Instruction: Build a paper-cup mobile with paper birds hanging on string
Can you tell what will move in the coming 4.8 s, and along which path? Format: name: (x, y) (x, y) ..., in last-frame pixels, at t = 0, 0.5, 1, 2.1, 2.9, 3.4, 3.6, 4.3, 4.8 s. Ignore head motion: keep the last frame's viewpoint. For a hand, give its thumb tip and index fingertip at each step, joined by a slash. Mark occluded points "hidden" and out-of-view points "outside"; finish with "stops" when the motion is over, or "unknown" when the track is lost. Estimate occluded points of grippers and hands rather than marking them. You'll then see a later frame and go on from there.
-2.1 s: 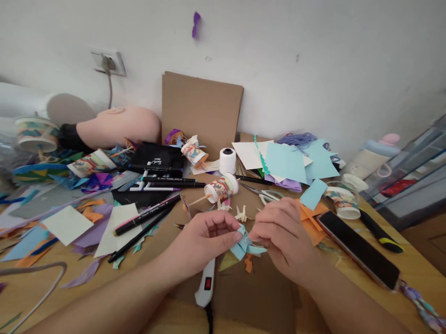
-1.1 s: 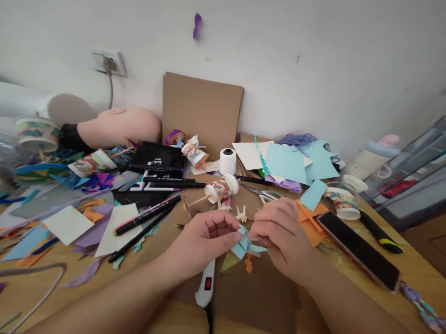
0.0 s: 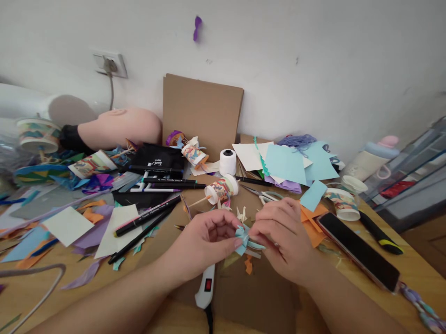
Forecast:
light blue paper crane: (243, 241) (242, 235) (242, 236) (239, 225) (237, 220) (238, 222) (237, 223) (238, 226) (238, 227)
left hand: (252, 246)/(242, 234) (252, 244)/(241, 229) (251, 244)/(241, 229) (242, 227)/(234, 218) (241, 220)/(225, 219) (243, 222)/(226, 220) stops
right hand: (257, 230)/(253, 238) (258, 230)/(252, 237) (258, 229)/(252, 236) (287, 193)/(287, 198) (280, 197)/(281, 202) (284, 192)/(284, 197) (290, 189)/(289, 193) (285, 191)/(284, 195) (284, 191)/(283, 196)

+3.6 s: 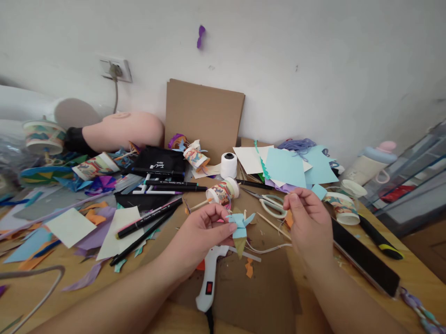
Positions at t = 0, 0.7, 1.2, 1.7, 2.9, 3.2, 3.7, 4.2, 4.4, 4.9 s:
light blue paper crane: (239, 225) (240, 229) (240, 230) (241, 231) (243, 249) (245, 250) (233, 223) (215, 208) (215, 208) (233, 229)
left hand: (245, 226)/(228, 223) (244, 226)/(228, 224) (244, 226)/(230, 224) (246, 228)/(230, 227) (247, 242)/(238, 238) (246, 244)/(236, 236) (236, 230)/(222, 225) (214, 217)/(206, 222) (215, 217)/(206, 223) (229, 239)/(225, 248)
right hand: (290, 193)/(289, 197) (285, 195)/(284, 199) (285, 195)/(283, 199) (284, 195)/(282, 202) (278, 199)/(277, 203) (278, 197)/(277, 202) (276, 198)/(275, 203) (274, 198)/(274, 204) (272, 200)/(271, 204) (253, 224)/(253, 233)

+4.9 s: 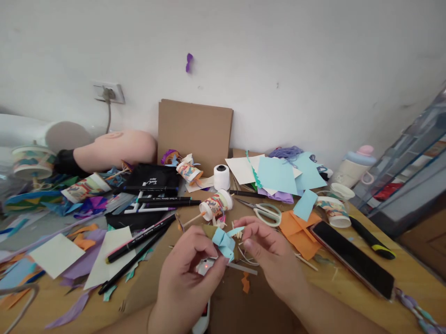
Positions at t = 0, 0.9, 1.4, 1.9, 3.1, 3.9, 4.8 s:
light blue paper crane: (224, 242) (231, 249) (234, 250) (235, 249) (235, 249) (228, 242) (228, 243)
short white string: (240, 249) hidden hidden hidden (255, 250) hidden hidden
left hand: (221, 253)/(216, 263) (227, 261)/(226, 266) (224, 258)/(236, 255) (225, 256)/(241, 255) (225, 258)/(239, 258) (224, 249)/(231, 247) (224, 249)/(231, 246)
right hand: (244, 236)/(245, 245) (240, 248)/(242, 251) (238, 249)/(241, 250) (238, 247)/(238, 247) (238, 244)/(239, 247) (260, 253)/(261, 258) (252, 289)/(247, 290)

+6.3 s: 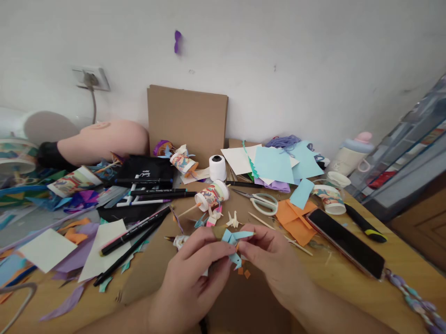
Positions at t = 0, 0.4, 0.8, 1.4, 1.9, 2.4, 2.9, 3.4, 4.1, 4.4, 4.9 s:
left hand: (221, 252)/(236, 252) (222, 252)/(237, 252) (222, 254)/(235, 259) (223, 254)/(236, 257) (222, 253)/(237, 254) (223, 257)/(235, 261) (223, 256)/(234, 261) (222, 255)/(227, 255) (230, 245)/(230, 238) (228, 258)/(233, 236) (235, 258)/(236, 252)
right hand: (234, 243)/(236, 249) (233, 243)/(238, 250) (232, 243)/(239, 251) (233, 242)/(239, 249) (238, 239)/(240, 236) (232, 244)/(227, 239) (232, 246)/(228, 241) (243, 243)/(230, 236) (241, 238)/(243, 240) (240, 237)/(242, 240) (237, 246)/(239, 250)

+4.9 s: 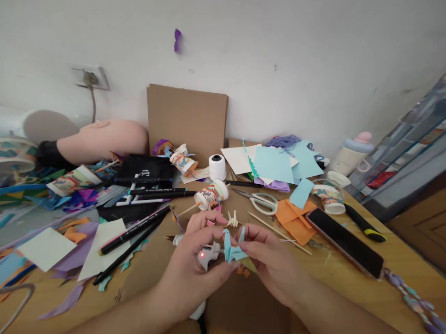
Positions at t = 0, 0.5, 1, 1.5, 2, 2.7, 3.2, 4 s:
light blue paper crane: (235, 250) (234, 249) (233, 249) (227, 243) (235, 254) (235, 255) (240, 261) (242, 264)
short white string: hidden hidden hidden hidden (242, 239) (266, 219) (260, 228) (263, 231)
left hand: (235, 257)/(235, 251) (232, 257)/(235, 252) (233, 258)/(234, 253) (226, 249)/(225, 246) (223, 251)/(232, 250) (223, 247)/(232, 248) (226, 252)/(235, 255) (226, 255)/(237, 262)
right hand: (236, 246)/(239, 249) (239, 241)/(238, 241) (240, 236)/(239, 241) (239, 234)/(234, 248) (246, 227)/(247, 243) (292, 185)/(291, 204) (284, 184)/(285, 199) (279, 185)/(280, 196)

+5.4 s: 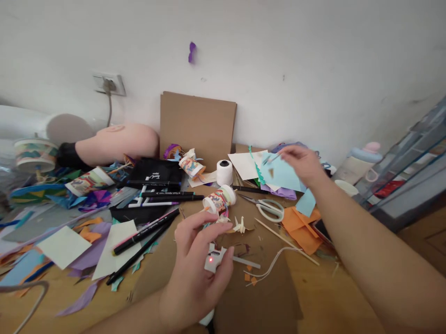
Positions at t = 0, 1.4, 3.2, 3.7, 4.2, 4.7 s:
light blue paper crane: (271, 162) (244, 212) stops
cream paper crane with gold wings: (240, 225) (240, 225) hidden hidden hidden (226, 226)
white hot glue gun: (213, 262) (213, 262) (207, 263) (211, 261) (269, 225) (294, 203)
left hand: (222, 244)/(229, 227) (213, 231)/(214, 218) unknown
right hand: (275, 158)/(277, 157) (239, 218)/(242, 212) (192, 303)/(205, 274) (216, 293)/(214, 261) (264, 239)/(273, 235) (303, 198)/(276, 204)

